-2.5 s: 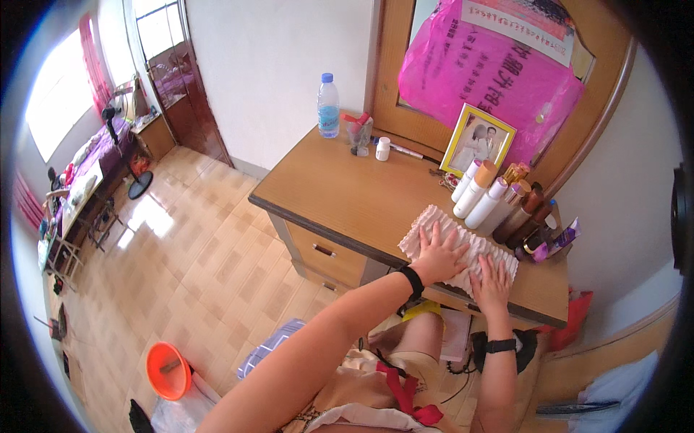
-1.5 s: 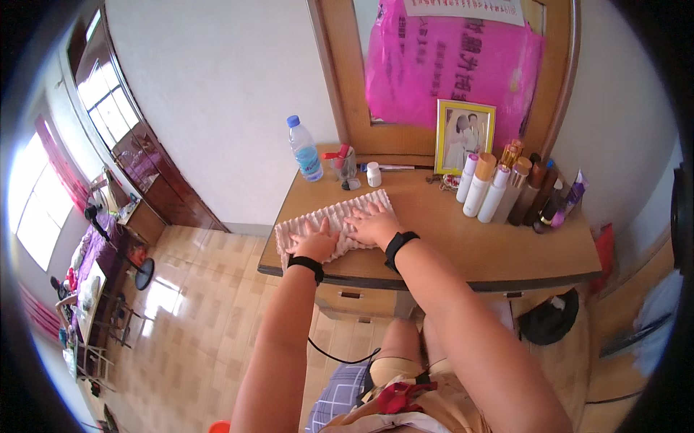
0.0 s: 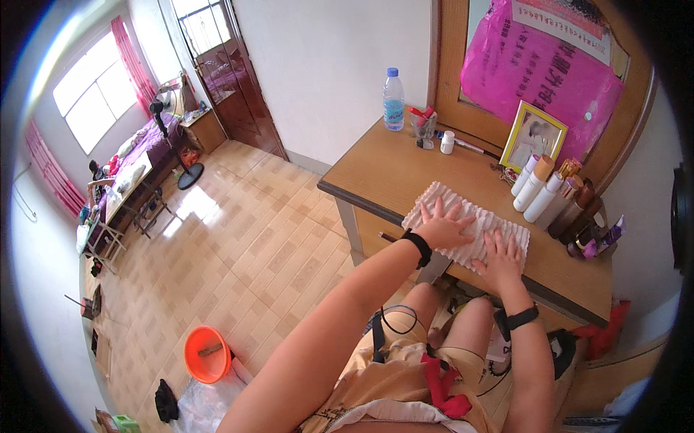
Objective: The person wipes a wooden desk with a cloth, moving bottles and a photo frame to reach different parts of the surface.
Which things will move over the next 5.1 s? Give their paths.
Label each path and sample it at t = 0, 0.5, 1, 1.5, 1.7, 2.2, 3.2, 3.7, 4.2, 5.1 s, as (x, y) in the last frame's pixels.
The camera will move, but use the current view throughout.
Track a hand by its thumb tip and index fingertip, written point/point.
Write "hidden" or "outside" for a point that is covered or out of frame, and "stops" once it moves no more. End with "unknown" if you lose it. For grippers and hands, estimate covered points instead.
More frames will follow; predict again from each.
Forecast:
pink and white ribbed cloth: (467, 229) (378, 195) (363, 183) (408, 203) (467, 228) (543, 270) (382, 193) (438, 192) (454, 177) (461, 221)
left hand: (473, 242)/(471, 219) (365, 201)/(372, 188) (344, 193)/(351, 184) (395, 207)/(397, 196) (464, 240)/(463, 223) (530, 273)/(542, 261) (366, 197)/(371, 181) (431, 204)/(428, 187) (445, 183)/(445, 175) (449, 237)/(452, 215)
right hand: (475, 263)/(488, 234) (381, 218)/(393, 189) (361, 205)/(375, 180) (413, 225)/(422, 201) (477, 248)/(482, 226) (551, 288)/(559, 273) (389, 214)/(397, 192) (446, 196)/(456, 181) (462, 192)/(469, 172) (473, 240)/(482, 218)

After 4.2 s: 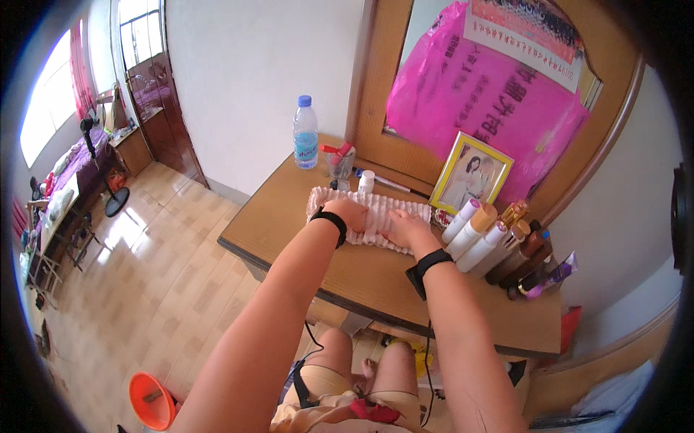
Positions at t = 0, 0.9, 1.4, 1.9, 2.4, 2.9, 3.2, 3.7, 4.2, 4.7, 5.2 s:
pink and white ribbed cloth: (373, 219) (380, 273) (498, 329) (518, 323) (448, 308) (367, 233) (367, 219) (369, 212) (368, 247) (368, 268) (358, 233)
left hand: (363, 227)/(363, 216) (366, 294)/(370, 265) (483, 336)/(491, 323) (503, 324)/(510, 319) (440, 303)/(444, 291) (356, 234)/(355, 214) (356, 226)/(357, 210) (361, 215)/(356, 198) (357, 247)/(358, 235) (356, 270)/(361, 248) (348, 238)/(351, 221)
right hand: (383, 236)/(392, 211) (395, 295)/(405, 268) (512, 336)/(522, 324) (529, 329)/(537, 320) (451, 331)/(466, 320) (375, 253)/(392, 243) (378, 236)/(392, 225) (378, 230)/(390, 217) (380, 263)/(394, 251) (386, 287)/(400, 268) (378, 248)/(392, 233)

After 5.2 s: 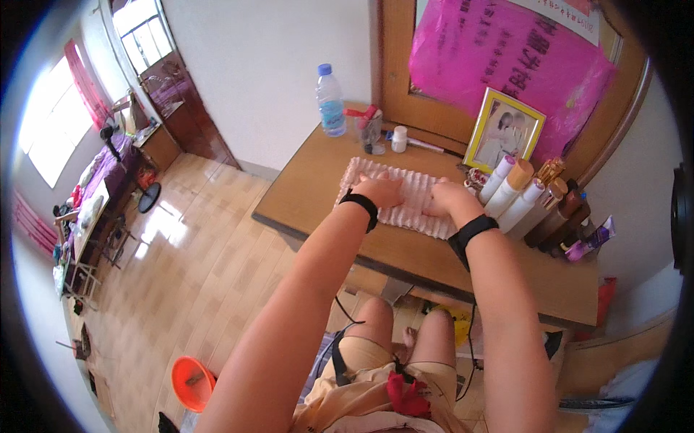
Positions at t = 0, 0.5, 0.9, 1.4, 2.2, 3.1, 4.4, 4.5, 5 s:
pink and white ribbed cloth: (406, 199) (421, 184) (414, 201) (394, 233) (420, 187) (418, 202) (401, 218) (375, 210) (361, 179)
left hand: (396, 204)/(399, 189) (415, 190)/(416, 172) (413, 208)/(408, 186) (387, 235)/(393, 217) (420, 191)/(412, 173) (413, 212)/(410, 191) (376, 221)/(381, 216) (354, 208)/(360, 202) (354, 178)/(350, 161)
right hand: (427, 213)/(439, 198) (441, 193)/(449, 186) (433, 218)/(441, 207) (424, 251)/(425, 240) (444, 198)/(452, 179) (448, 225)/(444, 206) (420, 248)/(421, 222) (394, 240)/(392, 216) (371, 203)/(372, 187)

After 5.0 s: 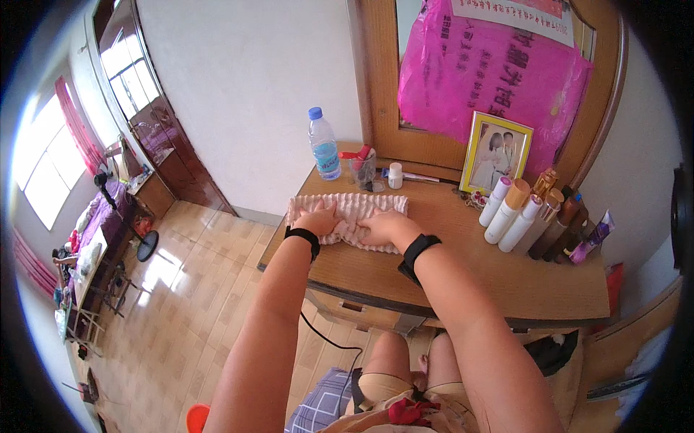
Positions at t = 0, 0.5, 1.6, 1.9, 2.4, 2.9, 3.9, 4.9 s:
pink and white ribbed cloth: (348, 220) (349, 210) (486, 284) (519, 297) (437, 251) (345, 249) (502, 293) (356, 247)
left hand: (341, 220)/(334, 202) (339, 213)/(335, 200) (479, 292)/(481, 266) (512, 307)/(519, 283) (419, 255)/(421, 233) (327, 258)/(326, 233) (498, 318)/(497, 276) (352, 256)/(351, 237)
right hand: (362, 244)/(360, 226) (362, 236)/(359, 216) (508, 313)/(515, 298) (535, 315)/(542, 302) (453, 273)/(460, 251) (346, 281)/(358, 247) (517, 327)/(522, 304) (377, 278)/(380, 251)

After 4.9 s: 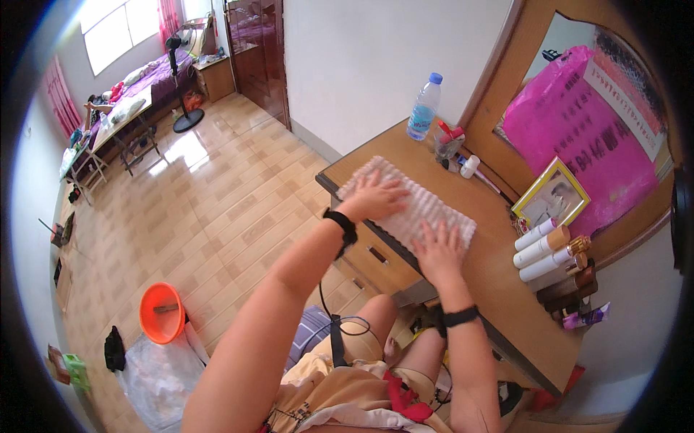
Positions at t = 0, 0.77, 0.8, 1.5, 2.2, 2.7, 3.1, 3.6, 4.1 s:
pink and white ribbed cloth: (409, 207) (383, 200) (384, 203) (508, 309) (445, 247) (401, 225) (473, 282) (541, 354) (534, 352)
left hand: (401, 212)/(406, 196) (378, 197)/(379, 184) (379, 201)/(381, 187) (509, 332)/(512, 297) (436, 244)/(441, 222) (391, 221)/(394, 200) (442, 290)/(460, 277) (513, 364)/(527, 360) (497, 353)/(520, 351)
right hand: (414, 241)/(426, 221) (381, 236)/(394, 212) (384, 240)/(397, 215) (506, 344)/(521, 331) (435, 274)/(455, 253) (389, 260)/(411, 234) (473, 301)/(488, 292) (553, 368)/(558, 363) (539, 368)/(553, 360)

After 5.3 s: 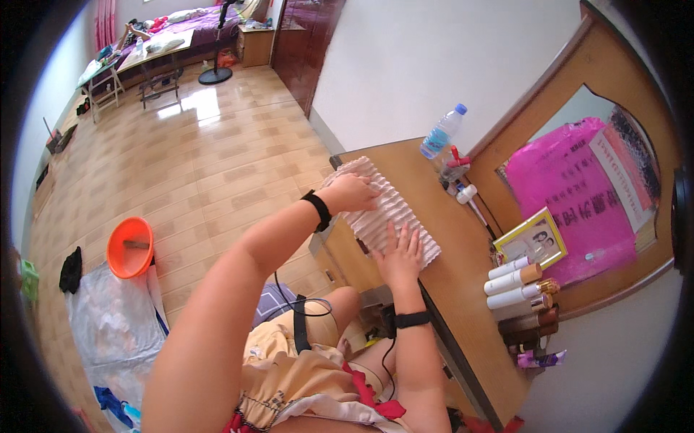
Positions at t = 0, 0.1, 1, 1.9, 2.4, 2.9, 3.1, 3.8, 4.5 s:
pink and white ribbed cloth: (383, 211) (387, 220) (468, 346) (374, 195) (382, 214) (456, 337) (486, 387) (475, 367) (432, 240)
left hand: (373, 208)/(375, 196) (375, 219)/(378, 205) (463, 346)/(474, 329) (362, 177)/(368, 163) (367, 199)/(372, 184) (443, 338)/(457, 323) (455, 383)/(475, 377) (449, 356)/(465, 351) (418, 234)/(421, 222)
right hand: (376, 250)/(392, 223) (379, 259)/(397, 232) (454, 366)/(475, 359) (360, 212)/(389, 199) (367, 243)/(394, 220) (459, 351)/(465, 343) (498, 405)/(501, 400) (463, 387)/(485, 379) (432, 263)/(444, 247)

